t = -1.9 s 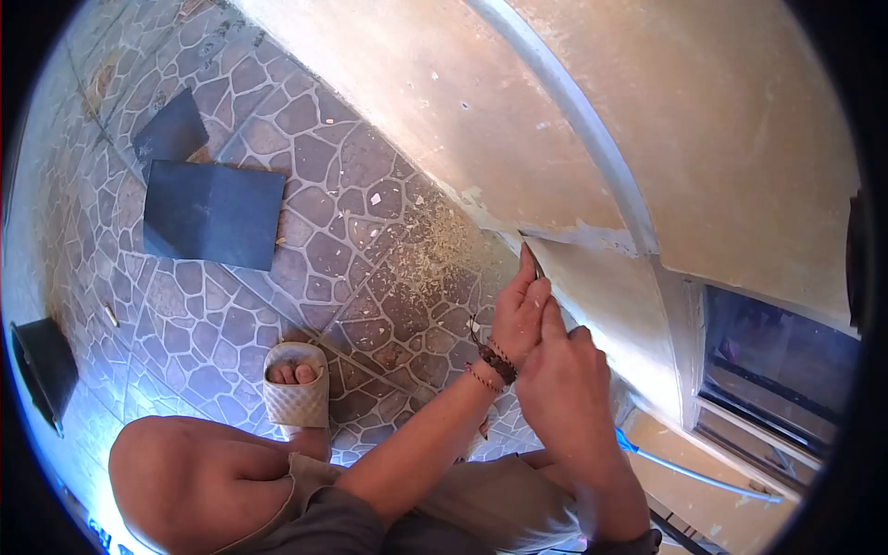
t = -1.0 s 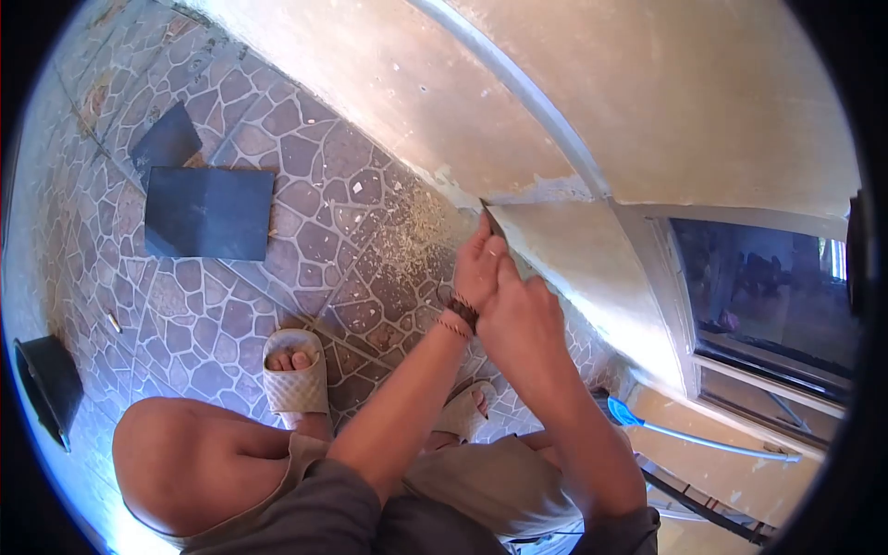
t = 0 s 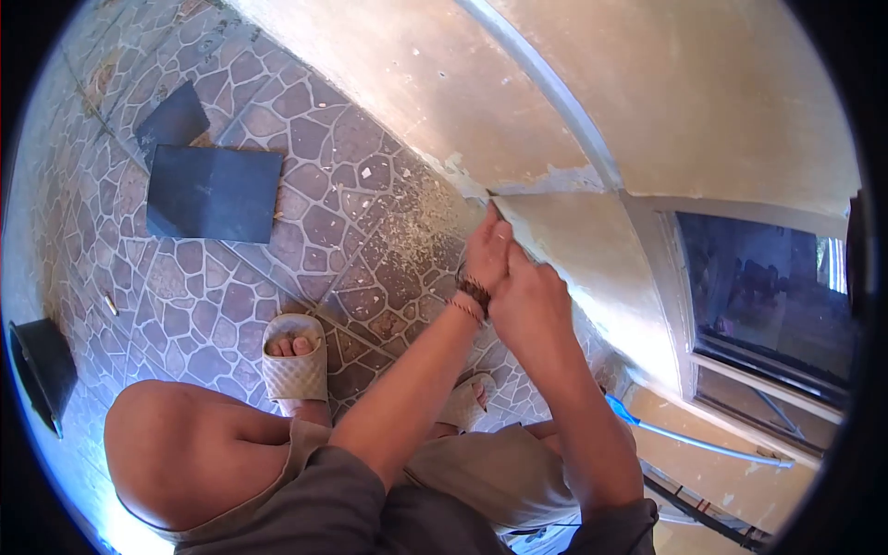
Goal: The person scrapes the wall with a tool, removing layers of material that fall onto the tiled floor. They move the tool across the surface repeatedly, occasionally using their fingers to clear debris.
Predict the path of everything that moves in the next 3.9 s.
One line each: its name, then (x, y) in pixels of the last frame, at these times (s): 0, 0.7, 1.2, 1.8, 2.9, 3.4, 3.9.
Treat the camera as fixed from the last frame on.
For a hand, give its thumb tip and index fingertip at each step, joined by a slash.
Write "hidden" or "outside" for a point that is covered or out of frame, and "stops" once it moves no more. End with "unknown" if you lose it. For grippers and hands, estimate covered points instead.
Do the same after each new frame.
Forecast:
metal paint scraper with pale handle: (506, 232) (521, 249) (530, 251) (523, 242) (524, 238) (519, 238) (516, 237)
left hand: (510, 222)/(508, 197) (516, 223)/(510, 201) (529, 231)/(508, 206) (516, 224)/(504, 200) (522, 230)/(506, 201) (520, 227)/(506, 202) (521, 219)/(522, 202)
right hand: (513, 277)/(513, 244) (525, 285)/(528, 246) (533, 279)/(529, 240) (524, 270)/(520, 251) (525, 279)/(520, 254) (522, 280)/(522, 254) (523, 273)/(521, 243)

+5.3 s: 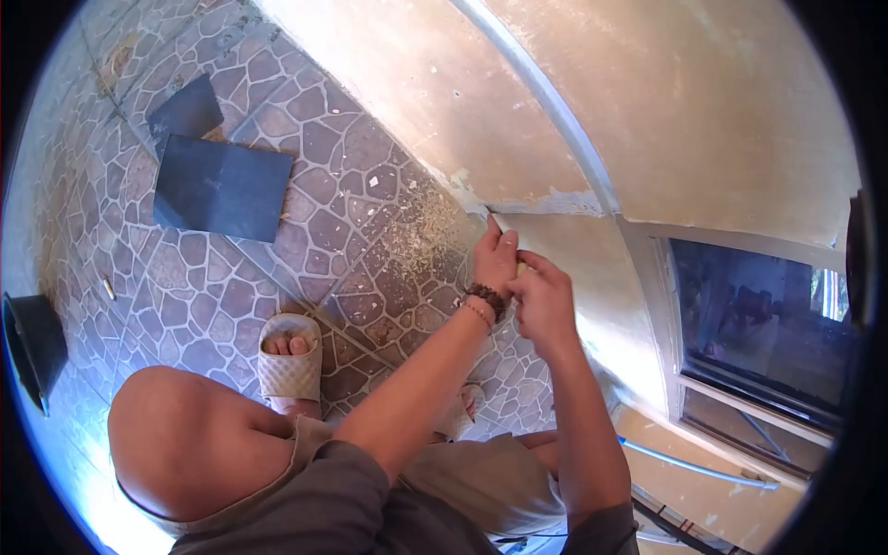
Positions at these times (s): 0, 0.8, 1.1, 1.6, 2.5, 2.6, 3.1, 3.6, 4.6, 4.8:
metal paint scraper with pale handle: (511, 246) (508, 246) (508, 249) (496, 244) (523, 273) (516, 270) (517, 267) (494, 249) (466, 233) (480, 239)
left hand: (514, 231)/(518, 216) (509, 238)/(513, 228) (505, 236)/(512, 221) (497, 234)/(488, 212) (528, 270)/(511, 223) (523, 268)/(508, 221) (524, 260)/(504, 215) (480, 232)/(479, 217) (466, 236)/(467, 210) (479, 236)/(473, 207)
right hand: (515, 283)/(514, 257) (511, 283)/(510, 268) (504, 276)/(510, 255) (498, 277)/(504, 251) (527, 306)/(521, 288) (522, 304)/(515, 291) (524, 295)/(513, 286) (496, 278)/(501, 256) (459, 268)/(465, 255) (480, 268)/(482, 249)

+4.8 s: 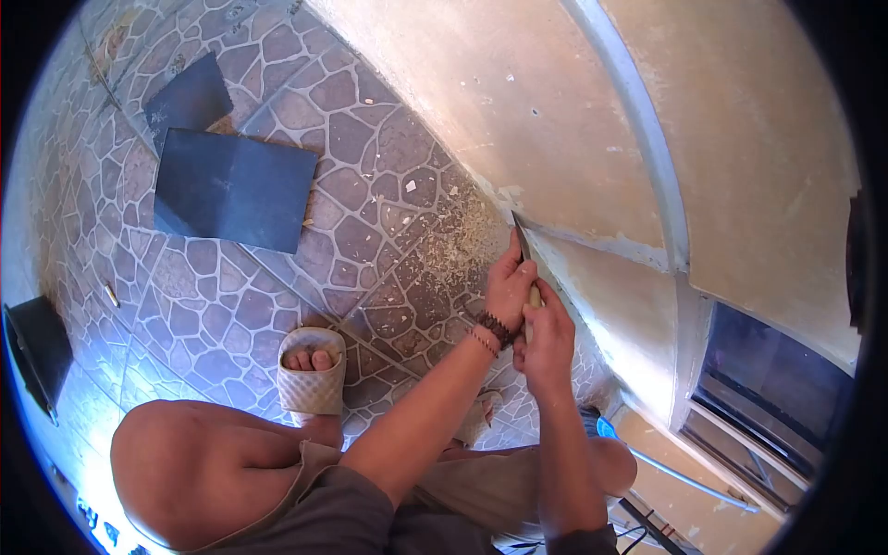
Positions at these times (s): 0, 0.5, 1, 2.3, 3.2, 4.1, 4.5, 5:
metal paint scraper with pale handle: (529, 266) (520, 250) (511, 243) (517, 243) (513, 240) (536, 258) (513, 241) (537, 266)
left hand: (527, 261)/(520, 224) (523, 247)/(523, 224) (504, 237)/(507, 208) (522, 241)/(526, 213) (519, 235)/(518, 198) (535, 250)/(522, 213) (523, 232)/(521, 197) (543, 259)/(524, 227)
right hand: (531, 305)/(530, 278) (521, 279)/(519, 257) (501, 276)/(508, 252) (520, 283)/(522, 258) (530, 277)/(522, 250) (541, 296)/(534, 270) (532, 278)/(528, 259) (561, 289)/(544, 274)

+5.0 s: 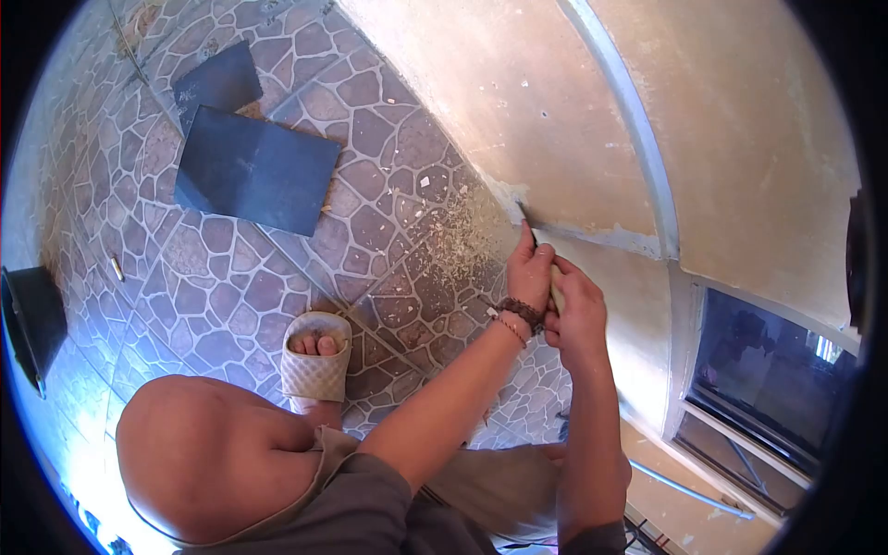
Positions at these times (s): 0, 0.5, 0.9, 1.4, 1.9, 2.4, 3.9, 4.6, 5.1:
metal paint scraper with pale handle: (541, 257) (557, 284) (563, 284) (558, 290) (549, 282) (555, 292) (589, 303) (596, 300) (633, 314)
left hand: (546, 252)/(529, 224) (565, 284)/(543, 238) (571, 285)/(554, 233) (563, 293)/(565, 242) (563, 280)/(557, 236) (570, 291)/(560, 250) (602, 303)/(604, 259) (610, 299)/(606, 249) (643, 314)/(649, 264)
right hand: (564, 274)/(548, 263) (566, 322)/(562, 297) (573, 309)/(562, 296) (559, 314)/(546, 302) (548, 305)/(540, 293) (561, 312)/(547, 303) (586, 327)/(573, 315) (594, 325)/(580, 316) (629, 342)/(614, 332)

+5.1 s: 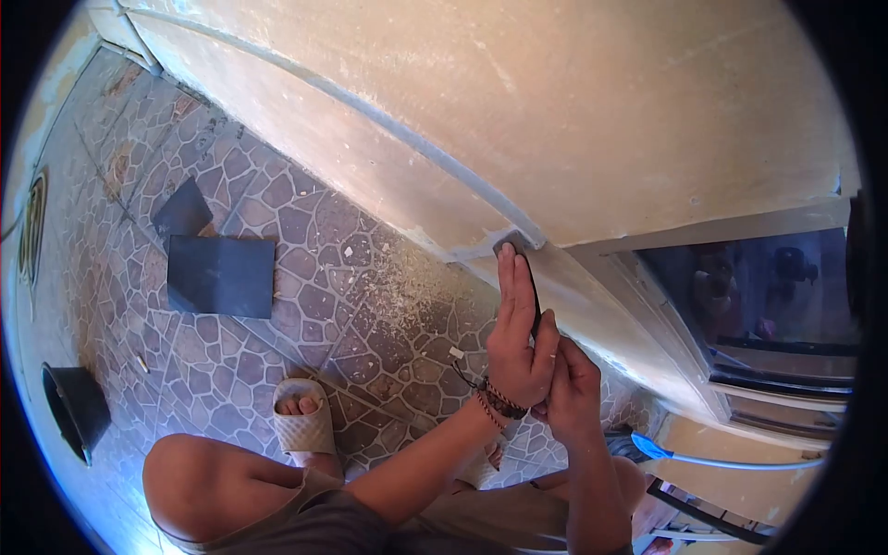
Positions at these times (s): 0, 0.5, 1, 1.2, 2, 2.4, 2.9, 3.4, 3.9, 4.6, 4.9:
metal paint scraper with pale handle: (536, 316) (532, 312) (539, 318) (480, 259) (545, 326) (481, 258) (545, 319) (497, 284) (540, 322) (497, 292) (484, 285)
left hand: (543, 313)/(516, 256) (542, 310)/(508, 259) (550, 310)/(520, 254) (495, 267)/(456, 212) (556, 322)/(530, 263) (503, 268)/(465, 214) (558, 315)/(528, 255) (516, 292)/(482, 242) (539, 314)/(513, 256) (510, 297)/(478, 242) (500, 287)/(468, 240)
right hand: (551, 348)/(532, 341) (552, 344)/(537, 326) (555, 356)/(542, 328) (516, 304)/(506, 278) (566, 353)/(544, 340) (514, 303)/(496, 285) (571, 353)/(550, 338) (529, 316)/(521, 297) (554, 353)/(541, 337) (529, 334)/(514, 322) (517, 322)/(506, 314)

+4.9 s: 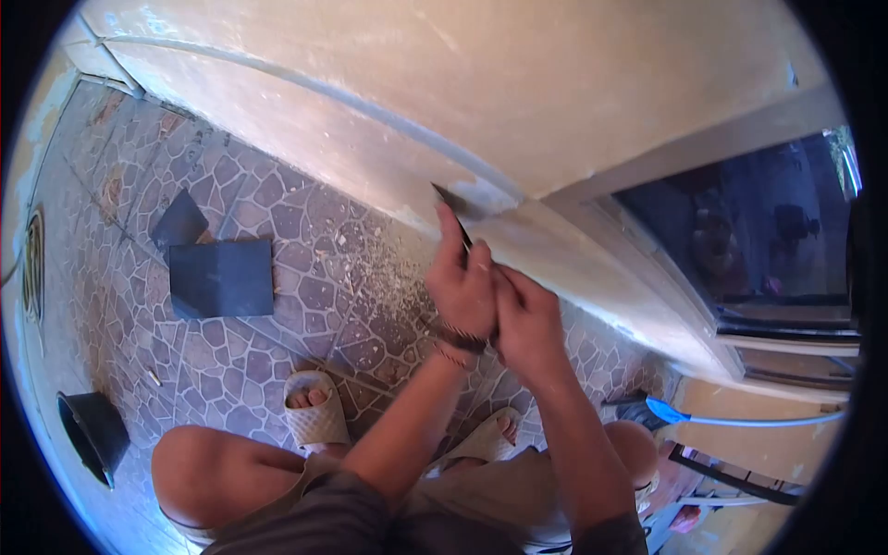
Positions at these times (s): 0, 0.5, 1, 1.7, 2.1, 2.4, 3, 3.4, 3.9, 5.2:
metal paint scraper with pale handle: (470, 250) (504, 267) (509, 276) (472, 257) (514, 281) (495, 277) (486, 258) (474, 262) (493, 271) (498, 262)
left hand: (486, 249)/(451, 209) (510, 266)/(475, 218) (504, 270)/(472, 221) (482, 256)/(452, 216) (519, 274)/(486, 235) (501, 260)/(467, 225) (494, 260)/(465, 226) (483, 260)/(458, 225) (497, 266)/(472, 223) (491, 245)/(456, 203)
right hand: (506, 282)/(496, 277) (522, 288)/(512, 280) (523, 304)/(510, 297) (506, 290)/(493, 290) (540, 317)/(522, 303) (516, 321)/(503, 303) (511, 295)/(501, 284) (506, 303)/(495, 291) (513, 315)/(506, 299) (520, 307)/(505, 292)

